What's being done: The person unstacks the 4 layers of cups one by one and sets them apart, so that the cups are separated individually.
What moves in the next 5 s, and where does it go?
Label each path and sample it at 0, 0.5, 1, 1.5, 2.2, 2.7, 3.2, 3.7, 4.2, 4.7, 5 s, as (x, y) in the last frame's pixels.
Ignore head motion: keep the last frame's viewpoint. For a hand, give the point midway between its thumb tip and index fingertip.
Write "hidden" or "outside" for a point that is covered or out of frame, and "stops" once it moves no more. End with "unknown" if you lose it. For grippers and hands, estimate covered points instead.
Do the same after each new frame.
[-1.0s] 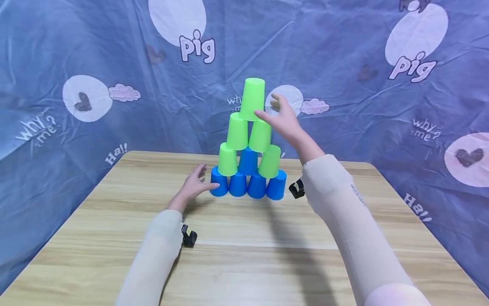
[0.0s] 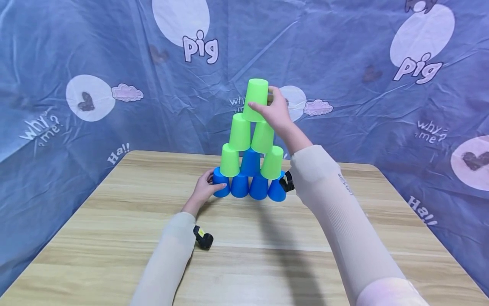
green plastic cup: (256, 99) (256, 99) (256, 100) (258, 97) (284, 91) (309, 104) (322, 129) (325, 149) (327, 166) (325, 174) (326, 175)
right hand: (262, 94) (262, 94) (262, 95) (264, 91) (291, 86) (317, 98) (330, 125) (335, 147) (336, 165) (336, 174) (336, 174)

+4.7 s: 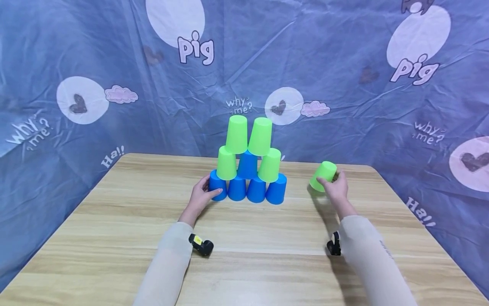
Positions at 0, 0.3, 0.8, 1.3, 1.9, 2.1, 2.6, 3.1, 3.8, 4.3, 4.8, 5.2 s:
green plastic cup: (323, 176) (324, 176) (315, 170) (310, 168) (309, 168) (310, 169) (309, 168) stops
right hand: (333, 175) (334, 175) (327, 170) (321, 169) (319, 169) (320, 171) (321, 171) (322, 167) (324, 142) (312, 129) (292, 123) (278, 126)

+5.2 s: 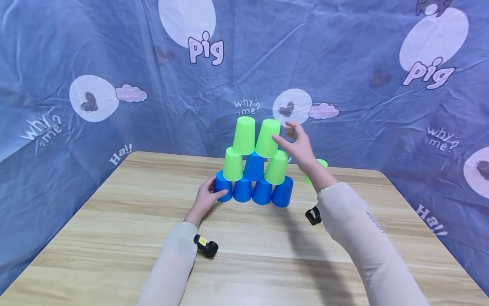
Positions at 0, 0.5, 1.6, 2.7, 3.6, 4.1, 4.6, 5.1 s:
green plastic cup: (267, 139) (268, 138) (269, 137) (302, 131) (331, 157) (336, 174) (339, 184) (345, 187)
right hand: (286, 128) (278, 131) (275, 133) (310, 127) (340, 154) (344, 172) (350, 182) (357, 186)

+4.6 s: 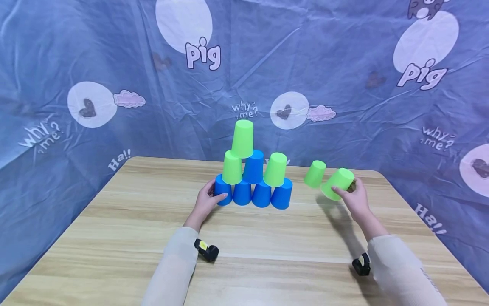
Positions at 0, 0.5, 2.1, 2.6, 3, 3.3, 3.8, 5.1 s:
green plastic cup: (338, 184) (343, 187) (348, 185) (343, 179) (341, 178) (341, 180) hidden (341, 180)
right hand: (348, 182) (355, 186) (361, 184) (356, 178) (354, 178) (353, 180) unknown

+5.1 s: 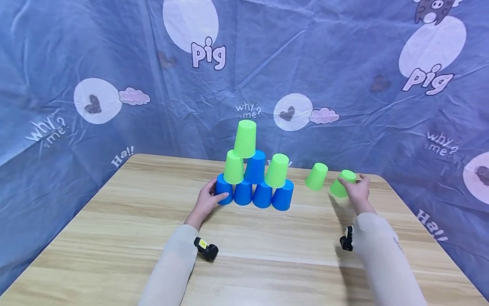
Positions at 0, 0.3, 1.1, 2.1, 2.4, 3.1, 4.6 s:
right hand: (360, 176) (362, 169) (355, 153) (314, 143) (303, 142) (280, 139) (254, 132)

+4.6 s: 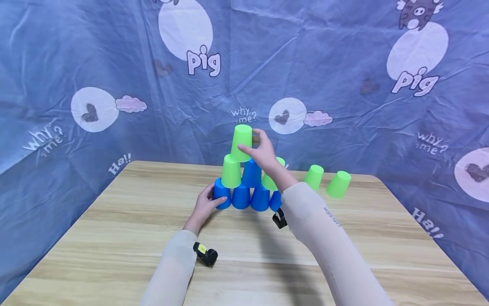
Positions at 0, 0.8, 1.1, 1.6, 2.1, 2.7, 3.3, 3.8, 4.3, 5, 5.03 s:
green plastic cup: (241, 143) (241, 143) (240, 143) (244, 139) (245, 149) (253, 168) (265, 186) (277, 197) (297, 208) (324, 212) (325, 211)
right hand: (250, 136) (248, 138) (247, 137) (249, 134) (251, 144) (260, 164) (272, 182) (285, 196) (306, 206) (334, 210) (335, 209)

